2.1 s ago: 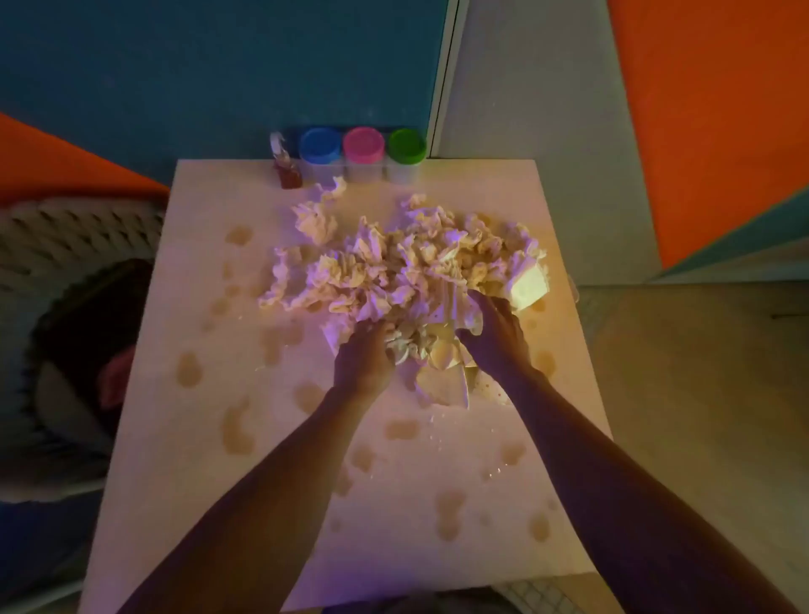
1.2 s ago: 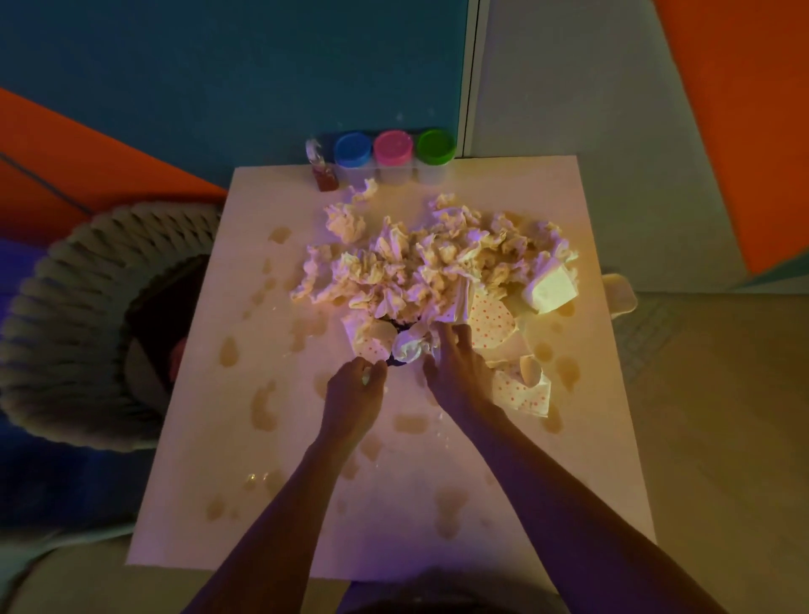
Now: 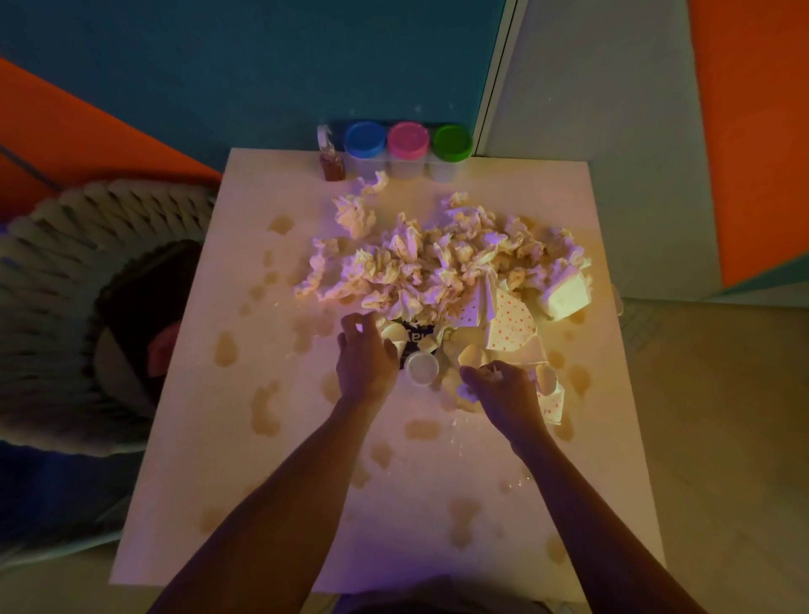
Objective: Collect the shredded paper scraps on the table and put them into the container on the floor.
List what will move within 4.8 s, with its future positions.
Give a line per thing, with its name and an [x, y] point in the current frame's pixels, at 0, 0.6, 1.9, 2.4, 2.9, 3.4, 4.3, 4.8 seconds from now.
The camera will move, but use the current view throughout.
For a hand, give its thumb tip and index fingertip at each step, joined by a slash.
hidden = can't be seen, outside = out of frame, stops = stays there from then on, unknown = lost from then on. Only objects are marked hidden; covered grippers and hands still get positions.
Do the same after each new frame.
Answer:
wad of crumpled tissue scraps: hidden [360, 331] [305, 275] [298, 281] [331, 244] [319, 253] [351, 297] hidden
bunch of crumpled white tissue: hidden hidden [410, 290] [406, 292] [424, 299] [422, 280] [443, 303] [470, 356]
left hand: [388, 345]/[375, 319] [371, 335]/[369, 324] [311, 285]/[303, 283] [303, 274]/[304, 281] [328, 254]/[334, 229] [320, 258]/[315, 251] [355, 304]/[350, 299] [383, 307]/[368, 317]
right hand: [465, 373]/[472, 390] [424, 345]/[415, 311] [395, 309]/[401, 274] [398, 306]/[404, 302] [418, 300]/[430, 308] [407, 289]/[407, 276] [429, 294]/[442, 299] [467, 328]/[472, 356]

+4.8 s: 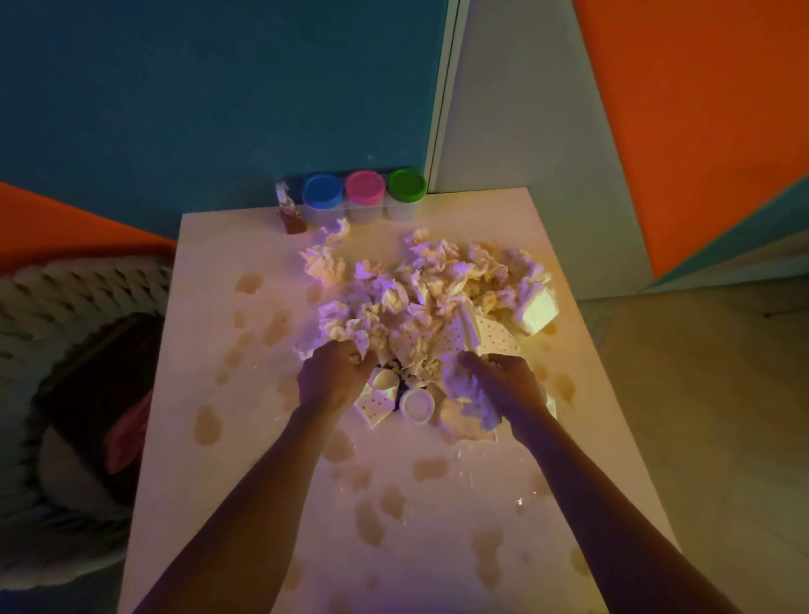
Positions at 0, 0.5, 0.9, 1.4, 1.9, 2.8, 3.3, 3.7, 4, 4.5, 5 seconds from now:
wad of crumpled tissue scraps: hidden hidden hidden hidden [428, 366] [619, 441] [621, 365] [661, 341] [706, 331] [721, 301] [634, 269]
bunch of crumpled white tissue: [468, 386] [528, 418] [543, 439] [569, 456] [613, 469] [807, 498] [762, 389] [772, 346] outside outside [708, 268]
left hand: [371, 352]/[356, 364] [427, 368]/[407, 355] [417, 370]/[395, 353] [443, 378]/[417, 367] [445, 370]/[421, 380] [623, 444]/[616, 441] [625, 364]/[624, 357] [664, 336]/[661, 346] [711, 324]/[693, 335] [722, 297]/[715, 303] [643, 273]/[621, 267]
right hand: [460, 359]/[469, 386] [506, 406]/[502, 382] [510, 408]/[503, 428] [539, 430]/[524, 446] [548, 428]/[543, 443] [653, 444]/[661, 435] [654, 364]/[651, 371] [666, 341]/[664, 344] [706, 336]/[699, 336] [724, 313]/[728, 314] [660, 286]/[662, 291]

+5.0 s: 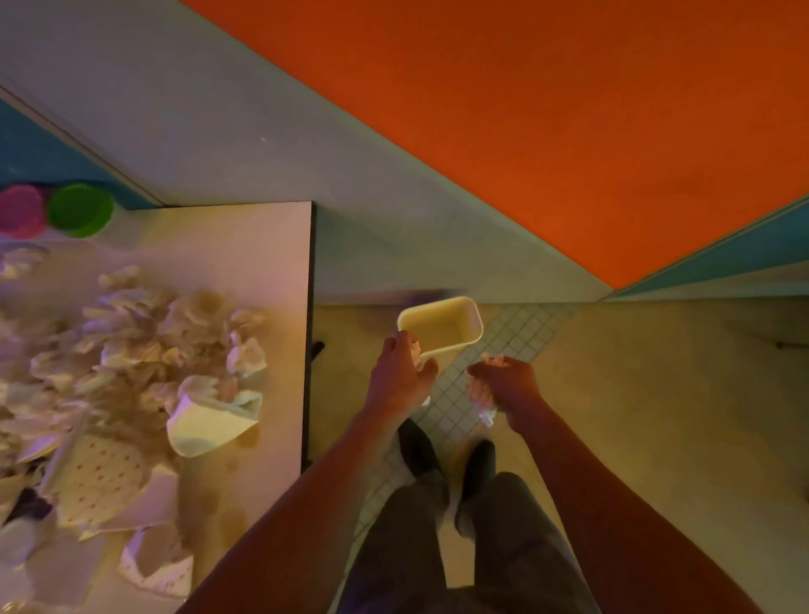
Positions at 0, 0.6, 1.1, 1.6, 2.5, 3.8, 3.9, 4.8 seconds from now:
wad of crumpled tissue scraps: [415, 353] [429, 315] [429, 323] [433, 334] [433, 334] hidden hidden hidden
bunch of crumpled white tissue: [483, 389] [459, 327] [450, 327] [446, 333] [446, 333] hidden hidden hidden
white paper piece with scraps: [210, 422] [210, 422] [210, 422] [210, 422] [210, 422] [200, 414] [192, 415] [111, 426]
clump of crumpled tissue strips: hidden hidden hidden hidden hidden [237, 360] [239, 362] [198, 342]
left hand: [432, 359]/[413, 341] [430, 334]/[427, 315] [428, 335]/[432, 320] [435, 337]/[430, 325] [414, 344]/[391, 303] [199, 406]/[167, 402] [189, 405]/[159, 402] [65, 405]/[71, 425]
right hand: [468, 374]/[476, 378] [457, 307]/[462, 313] [441, 316]/[444, 320] [444, 314]/[445, 317] [445, 311]/[434, 298] [245, 382]/[216, 334] [244, 381]/[215, 337] [174, 365]/[218, 354]

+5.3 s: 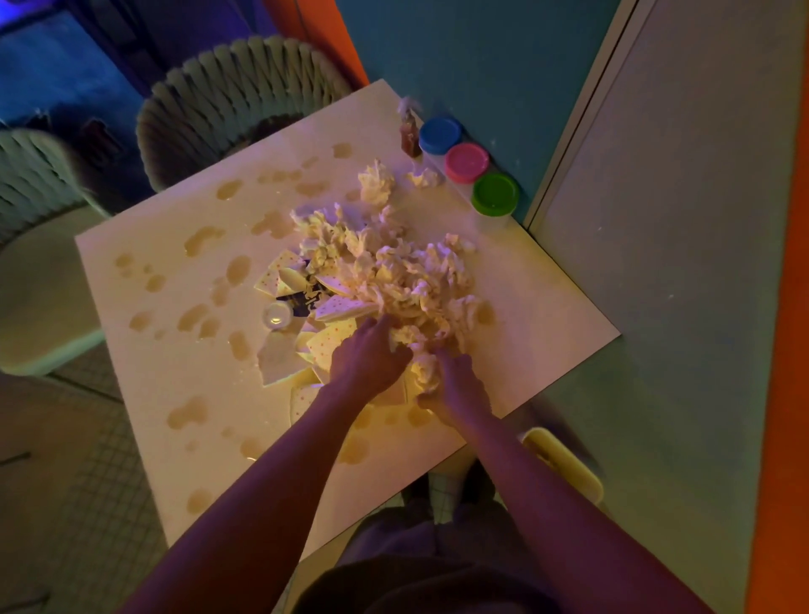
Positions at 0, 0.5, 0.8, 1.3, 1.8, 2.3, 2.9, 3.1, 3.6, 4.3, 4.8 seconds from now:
white paper piece with scraps: [392, 386] [400, 397] [397, 398] [397, 411] [417, 395] [422, 402] [435, 378] [429, 381] [404, 409] [451, 447] outside
clump of crumpled tissue strips: [427, 370] [450, 366] [467, 345] [433, 334] [457, 315] [470, 305] [477, 317] [482, 318] [454, 342] [529, 401] [717, 604]
left hand: [407, 348]/[399, 322] [414, 358]/[410, 333] [412, 354]/[407, 339] [397, 357]/[404, 335] [406, 333]/[396, 364] [410, 362]/[399, 356] [423, 338]/[409, 313] [424, 339]/[409, 329] [421, 358]/[406, 351] [465, 383]/[455, 368] [608, 529]/[602, 511]
right hand: [417, 401]/[429, 351] [441, 383]/[450, 370] [461, 360]/[472, 351] [443, 362]/[433, 320] [437, 342]/[451, 315] [466, 332]/[468, 305] [480, 316]/[481, 311] [487, 324]/[491, 319] [461, 339]/[469, 345] [525, 389]/[526, 385] [675, 559]/[669, 558]

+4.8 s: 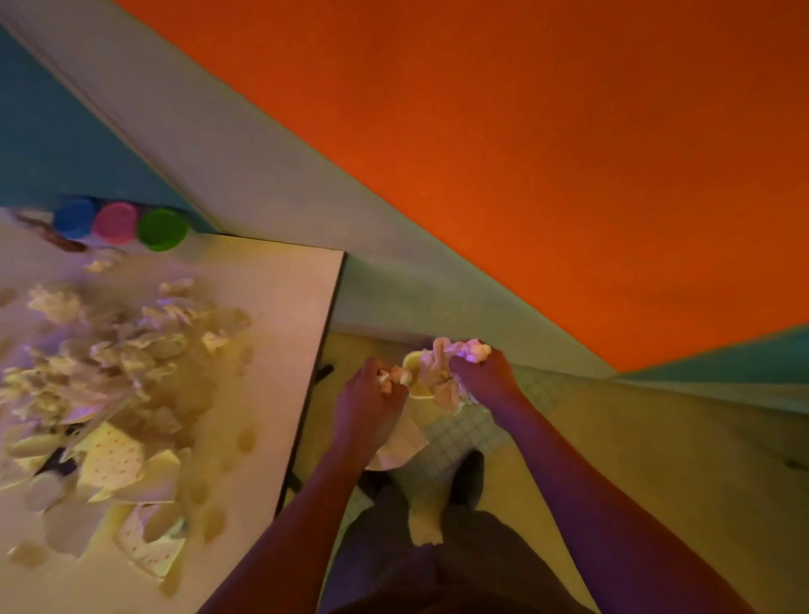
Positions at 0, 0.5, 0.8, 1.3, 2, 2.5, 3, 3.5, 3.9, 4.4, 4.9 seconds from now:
white paper piece with scraps: [399, 443] [476, 435] [452, 406] [442, 382] [443, 378] [437, 379] [437, 379] hidden hidden hidden hidden
clump of crumpled tissue strips: [451, 366] [509, 391] [485, 388] [459, 366] [453, 372] [433, 380] stops
left hand: [400, 384]/[390, 377] [463, 398]/[452, 392] [448, 380]/[439, 378] [439, 363]/[434, 357] [443, 374]/[437, 369] [441, 381]/[437, 369] [434, 387]/[427, 363] [396, 392]/[375, 365] [321, 418]/[295, 394] [205, 435]/[176, 423] [188, 422]/[175, 406]
right hand: [449, 361]/[454, 363] [508, 387]/[511, 385] [482, 382]/[489, 379] [458, 368]/[463, 362] [441, 374]/[461, 362] [452, 368]/[458, 364] [455, 372]/[455, 363] [420, 364]/[418, 345] [353, 360]/[348, 338] [244, 375]/[234, 354] [207, 358]/[195, 343]

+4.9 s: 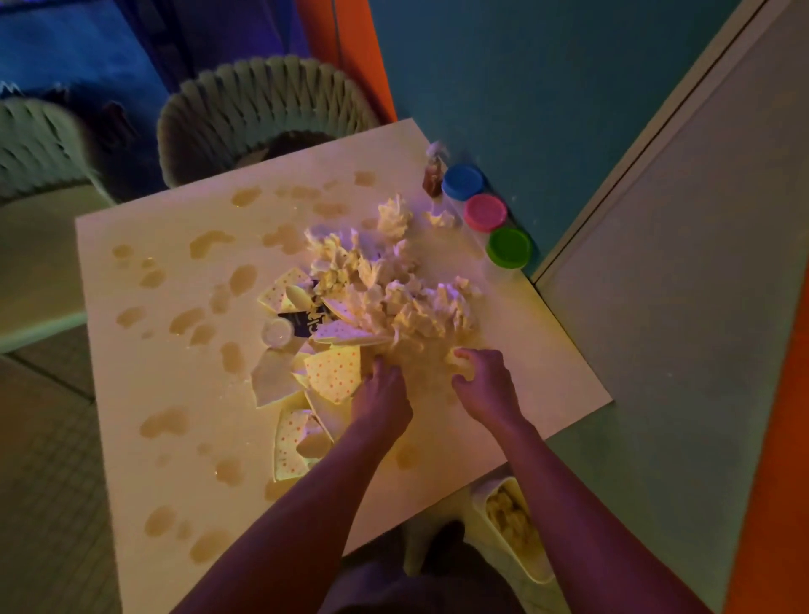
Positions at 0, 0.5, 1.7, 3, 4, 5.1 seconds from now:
crumpled tissue ball: [393, 218] [393, 218] [397, 209] [372, 224] [314, 245] [282, 299]
small crumpled tissue scrap: [460, 361] [452, 356] [455, 310] [418, 229] [405, 241] [407, 248]
left hand: [396, 401]/[396, 375] [401, 387]/[414, 372] [411, 228]/[416, 220] [374, 210]/[377, 209] [317, 233]/[306, 223] [280, 292]/[282, 274]
right hand: [457, 378]/[455, 354] [458, 363]/[450, 343] [464, 299]/[449, 274] [407, 223]/[410, 221] [399, 238]/[398, 232] [390, 249]/[402, 249]

